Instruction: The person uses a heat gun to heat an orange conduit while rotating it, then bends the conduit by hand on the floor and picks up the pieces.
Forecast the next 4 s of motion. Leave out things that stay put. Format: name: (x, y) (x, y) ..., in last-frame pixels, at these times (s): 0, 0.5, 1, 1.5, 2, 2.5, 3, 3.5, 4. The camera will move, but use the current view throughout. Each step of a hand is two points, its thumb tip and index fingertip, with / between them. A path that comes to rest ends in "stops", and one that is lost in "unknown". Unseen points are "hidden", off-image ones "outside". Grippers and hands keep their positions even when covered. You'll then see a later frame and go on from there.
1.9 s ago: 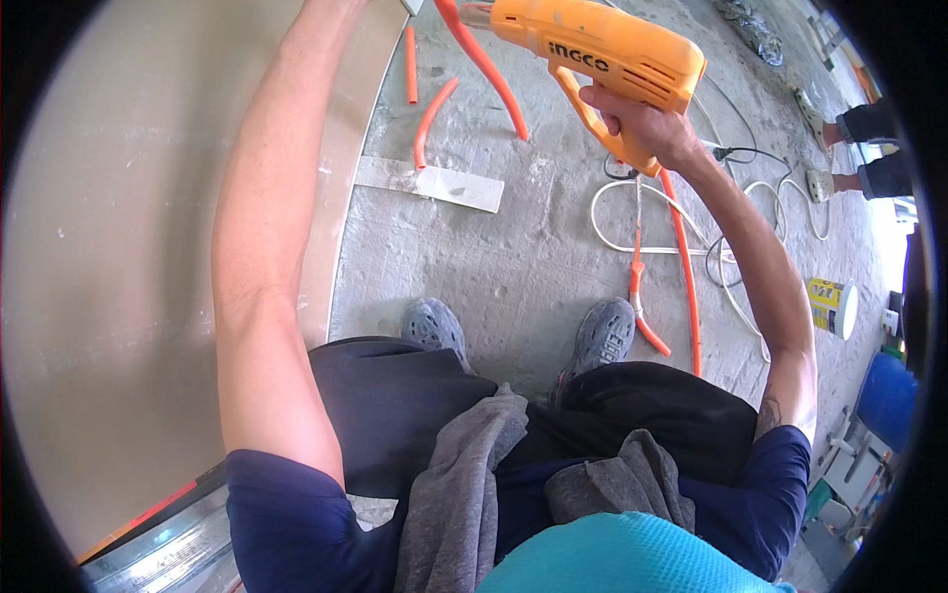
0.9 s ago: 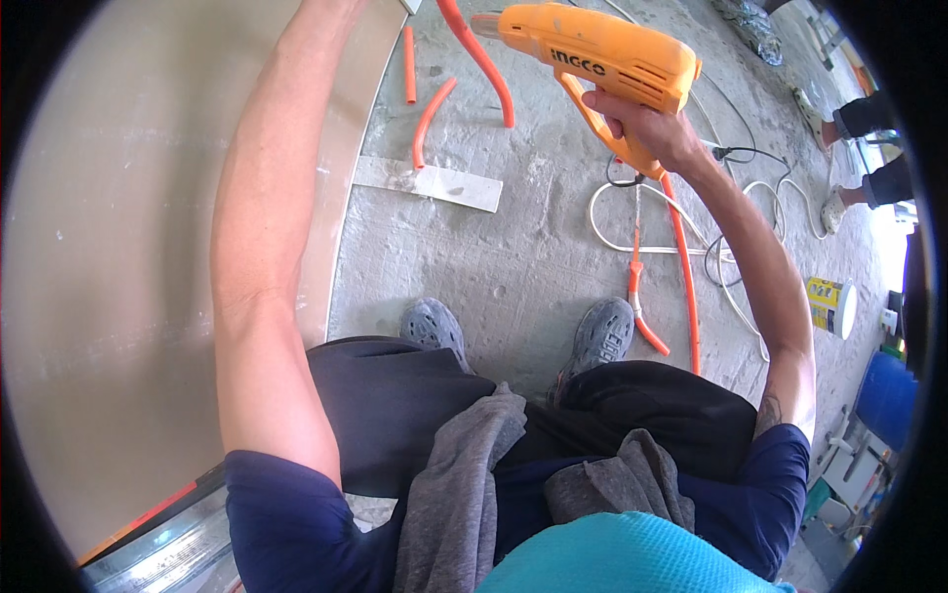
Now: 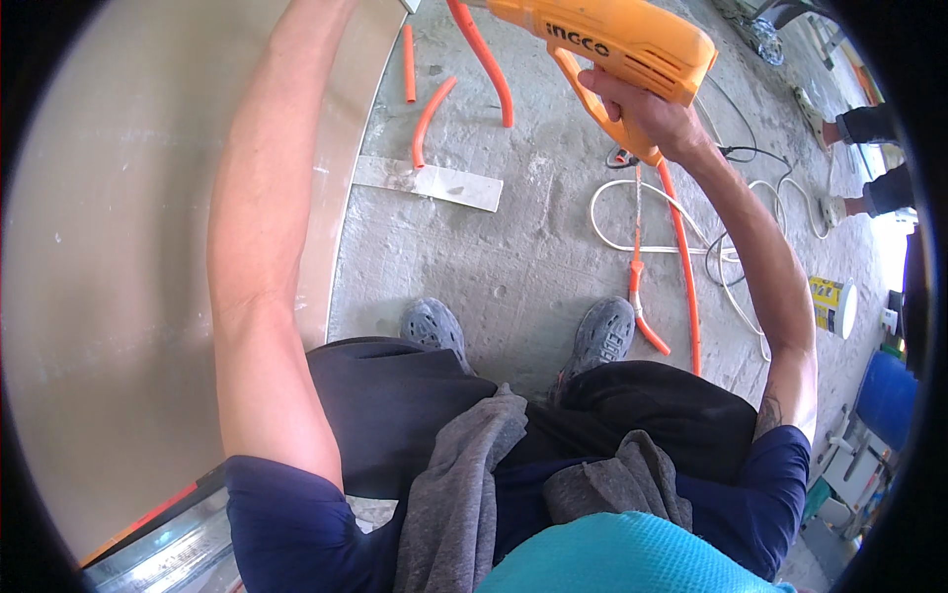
orange heat gun: (607, 42) (591, 68) (604, 57) (614, 33) (595, 63) (606, 87) (617, 52) (631, 32) (605, 65)
right hand: (585, 73)/(589, 73) (580, 107)/(587, 105) (587, 95)/(593, 93) (589, 66)/(595, 69) (583, 102)/(588, 101) (595, 120)/(601, 119) (597, 90)/(601, 90) (600, 63)/(607, 67) (590, 102)/(593, 98)

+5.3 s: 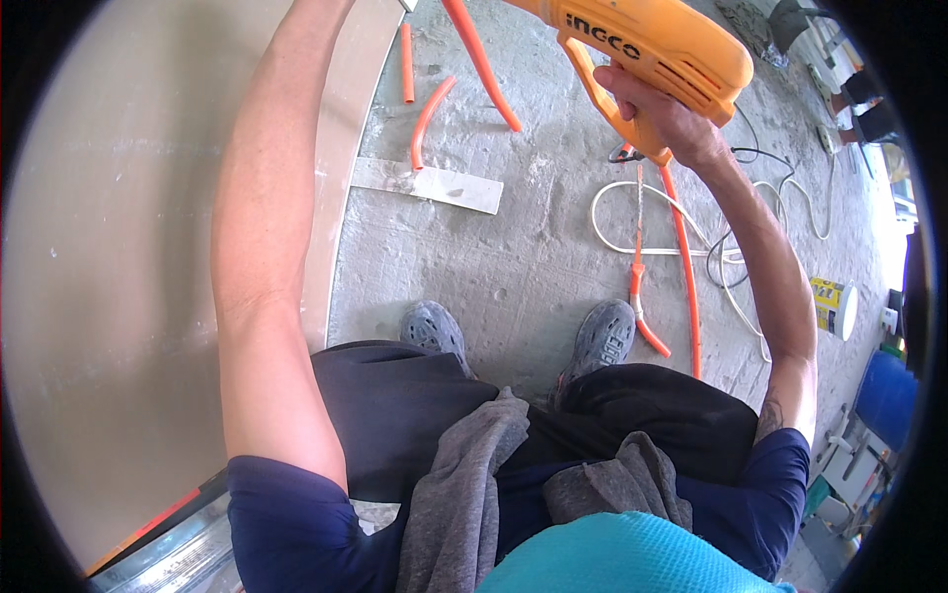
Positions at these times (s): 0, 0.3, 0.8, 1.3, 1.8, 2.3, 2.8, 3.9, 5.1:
orange heat gun: (637, 42) (604, 65) (596, 87) (598, 89) (629, 51) (590, 101) (611, 35) (607, 43) (608, 57)
right hand: (598, 77)/(606, 77) (589, 102)/(595, 97) (583, 121)/(591, 121) (585, 122)/(593, 119) (596, 86)/(603, 83) (585, 136)/(591, 113) (588, 69)/(598, 69) (583, 82)/(595, 82) (591, 95)/(601, 90)

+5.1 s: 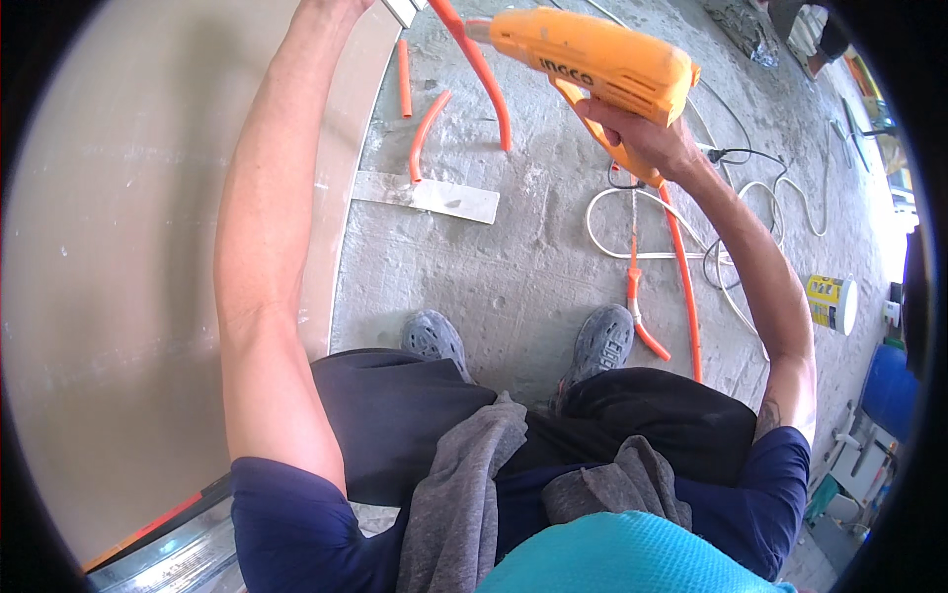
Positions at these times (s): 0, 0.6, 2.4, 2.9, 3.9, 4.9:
orange heat gun: (592, 65) (596, 55) (605, 123) (599, 108) (591, 105) (626, 52)
long orange conduit: (474, 56) (468, 52) (495, 79) (495, 73) (496, 69) (501, 53)
right hand: (578, 103)/(588, 97) (581, 96)/(587, 81) (604, 154)/(611, 156) (586, 143)/(591, 146) (578, 135)/(582, 141) (595, 79)/(601, 88)

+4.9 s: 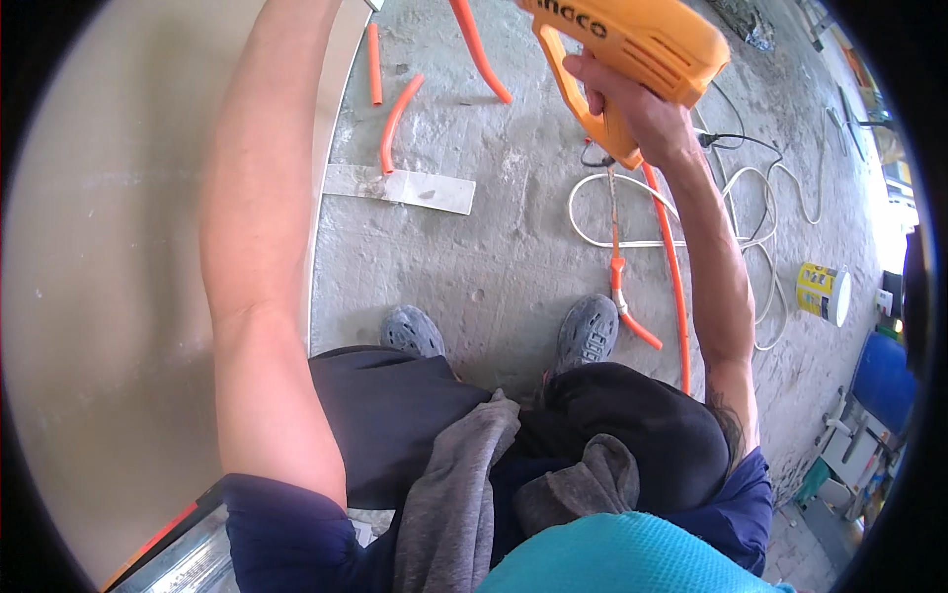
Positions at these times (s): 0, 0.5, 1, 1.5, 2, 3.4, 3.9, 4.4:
orange heat gun: (612, 33) (578, 107) (613, 94) (609, 113) (621, 83) (578, 102) (554, 138) (558, 126)
long orange conduit: (471, 36) (478, 40) (500, 29) (509, 19) (505, 24) hidden (473, 46) (477, 44)
right hand: (576, 63)/(582, 73) (565, 137)/(567, 136) (591, 127)/(594, 127) (592, 139)/(597, 139) (597, 112)/(601, 114) (576, 132)/(580, 109) (571, 165)/(575, 150) (575, 160)/(577, 140)

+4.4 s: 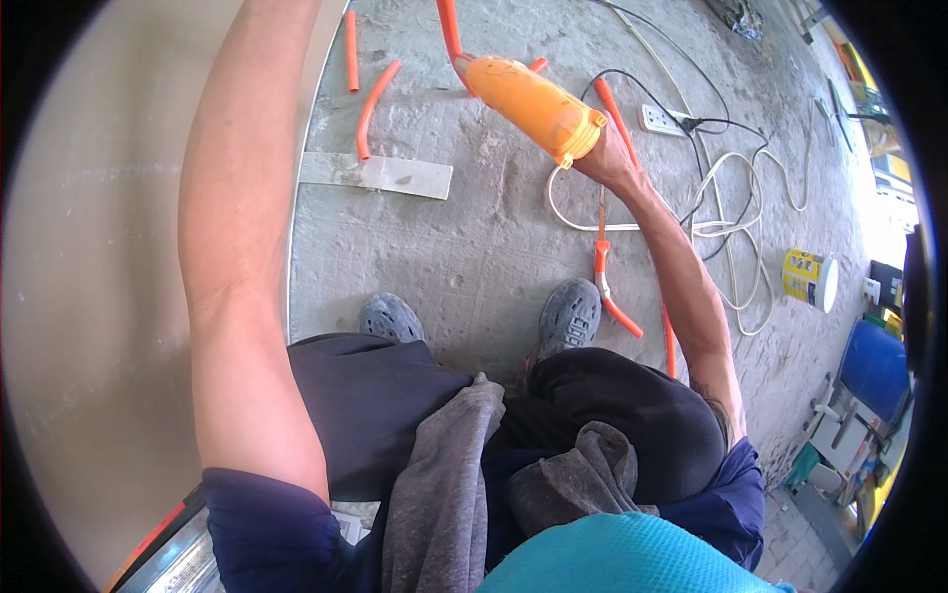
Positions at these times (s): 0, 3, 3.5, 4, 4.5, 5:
orange heat gun: (535, 108) (549, 100) (538, 130) (559, 78) (543, 112) (543, 113)
long orange conduit: (449, 25) hidden outside (460, 5) stops
right hand: (552, 143)/(554, 122) (559, 139)/(560, 103) (550, 155)/(558, 132) (570, 119)/(569, 81) (554, 138)/(554, 105) (555, 138)/(562, 116)

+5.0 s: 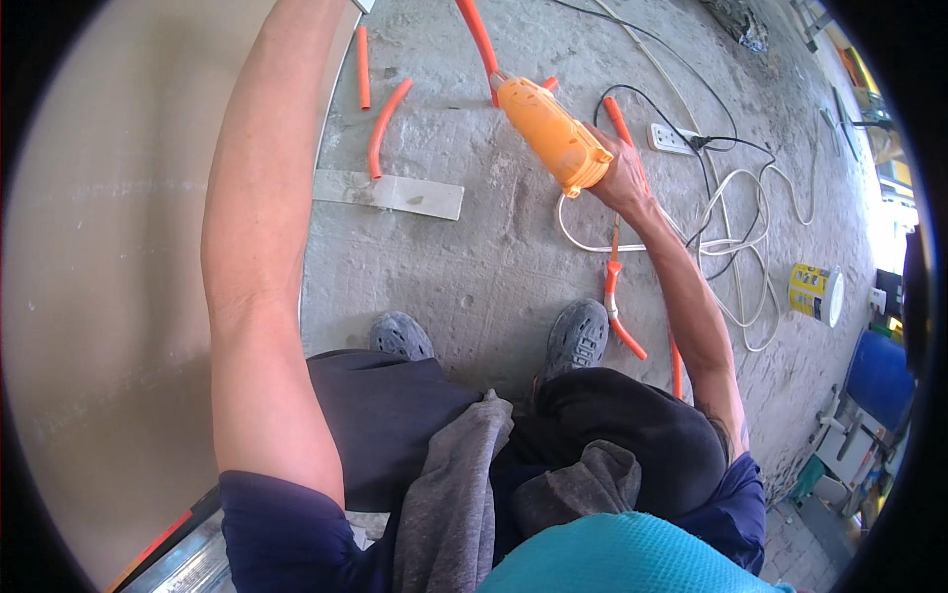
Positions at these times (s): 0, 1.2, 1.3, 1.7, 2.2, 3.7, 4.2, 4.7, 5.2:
orange heat gun: (554, 135) (539, 159) (533, 161) (528, 129) (514, 138) (555, 139) (540, 172) (549, 135) (562, 92)
long orange conduit: (478, 30) hidden hidden (448, 47) (449, 44) (471, 42) (469, 57) (468, 43) (477, 63)
right hand: (566, 160)/(573, 138) (559, 180)/(564, 156) (554, 181)/(560, 157) (550, 154)/(553, 130) (536, 156)/(538, 128) (576, 163)/(579, 136) (562, 184)/(564, 159) (567, 158)/(570, 128) (571, 119)/(581, 93)

